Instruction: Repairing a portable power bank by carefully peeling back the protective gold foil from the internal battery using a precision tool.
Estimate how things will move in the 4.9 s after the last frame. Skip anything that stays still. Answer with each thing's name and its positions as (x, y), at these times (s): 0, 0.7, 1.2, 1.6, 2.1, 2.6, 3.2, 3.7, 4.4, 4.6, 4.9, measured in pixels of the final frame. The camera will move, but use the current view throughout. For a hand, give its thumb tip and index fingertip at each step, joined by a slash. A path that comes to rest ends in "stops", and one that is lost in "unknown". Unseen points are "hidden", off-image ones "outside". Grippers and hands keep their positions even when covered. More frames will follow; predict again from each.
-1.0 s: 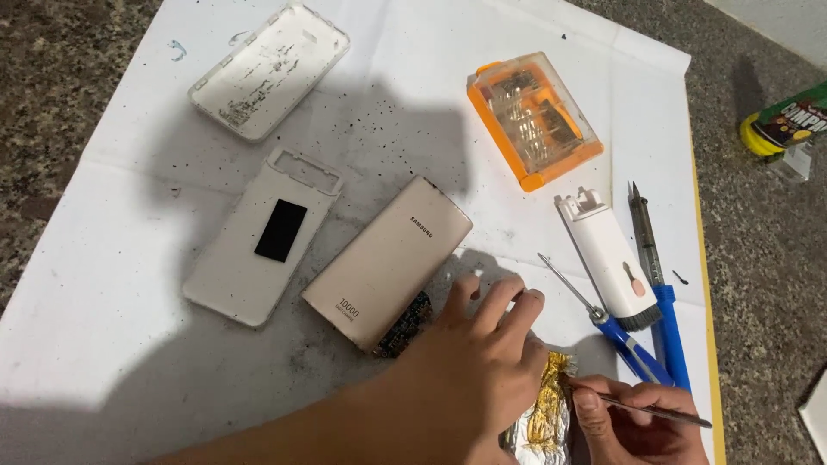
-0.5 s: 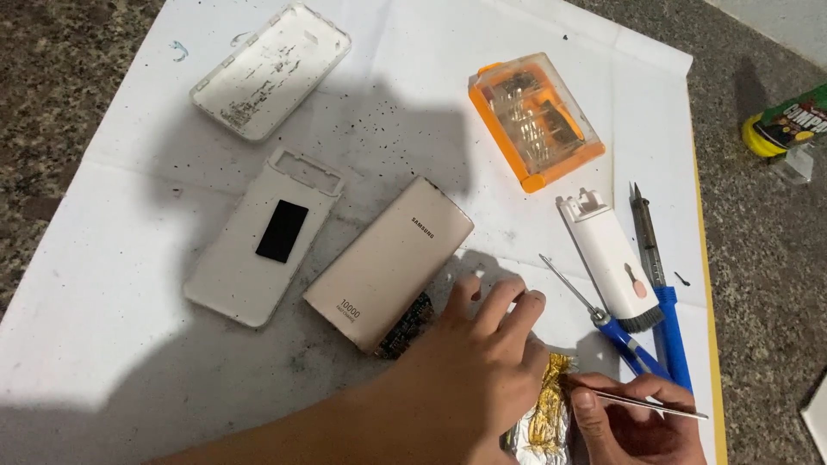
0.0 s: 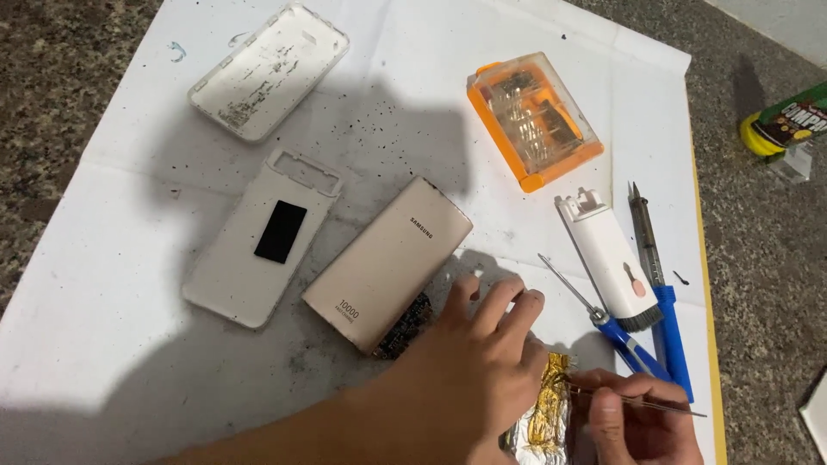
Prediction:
metal tweezers: (637, 402) (634, 401) (640, 420) (640, 427) (640, 421) (641, 419) (643, 422) (638, 419) (638, 410) stops
left hand: (547, 452)/(496, 375) (535, 451)/(498, 370) outside/(492, 372) outside/(491, 372) (566, 456)/(492, 375) (550, 452)/(490, 372) (547, 452)/(494, 373) (554, 462)/(493, 373) (549, 464)/(493, 373) outside/(492, 372) outside/(487, 379)
right hand: (602, 388)/(617, 388) (597, 387)/(614, 388) (585, 388)/(580, 390) (588, 394)/(577, 396) (591, 396)/(606, 396) (589, 397)/(609, 399) (592, 393)/(606, 402) (588, 395)/(610, 400) stops

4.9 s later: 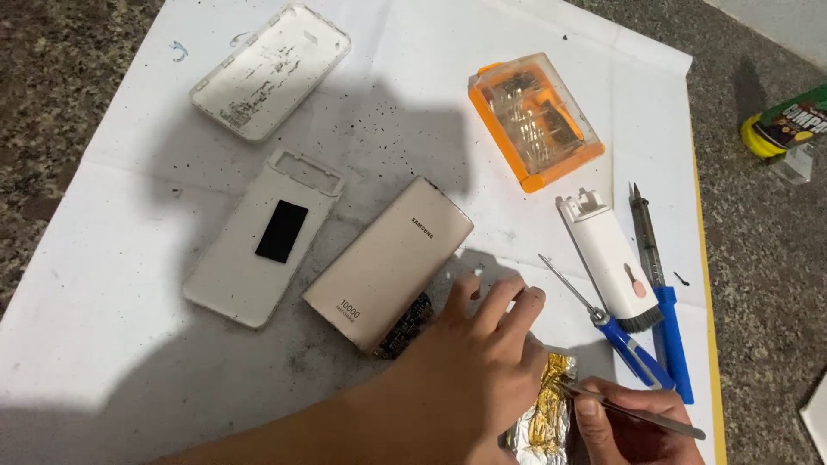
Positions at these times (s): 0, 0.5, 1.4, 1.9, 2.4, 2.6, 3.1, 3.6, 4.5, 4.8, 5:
metal tweezers: (633, 411) (637, 410) (637, 409) (637, 409) (647, 409) (658, 413) (657, 392) (672, 396) (730, 425) (691, 424) (659, 441)
left hand: outside/(488, 379) outside/(497, 370) outside/(493, 372) outside/(490, 374) (510, 420)/(500, 319) (470, 367)/(457, 329) (449, 351)/(447, 362) (457, 352)/(455, 339) (471, 355)/(457, 329) (471, 369)/(455, 332) (467, 354)/(455, 334)
right hand: (583, 395)/(612, 398) (585, 392)/(607, 392) (577, 388)/(583, 382) (578, 388)/(586, 388) (596, 392)/(609, 391) (615, 394)/(627, 395) (622, 375)/(620, 368) (631, 378)/(641, 377) (688, 414)/(692, 404) (662, 411)/(656, 403) (632, 425)/(626, 418)

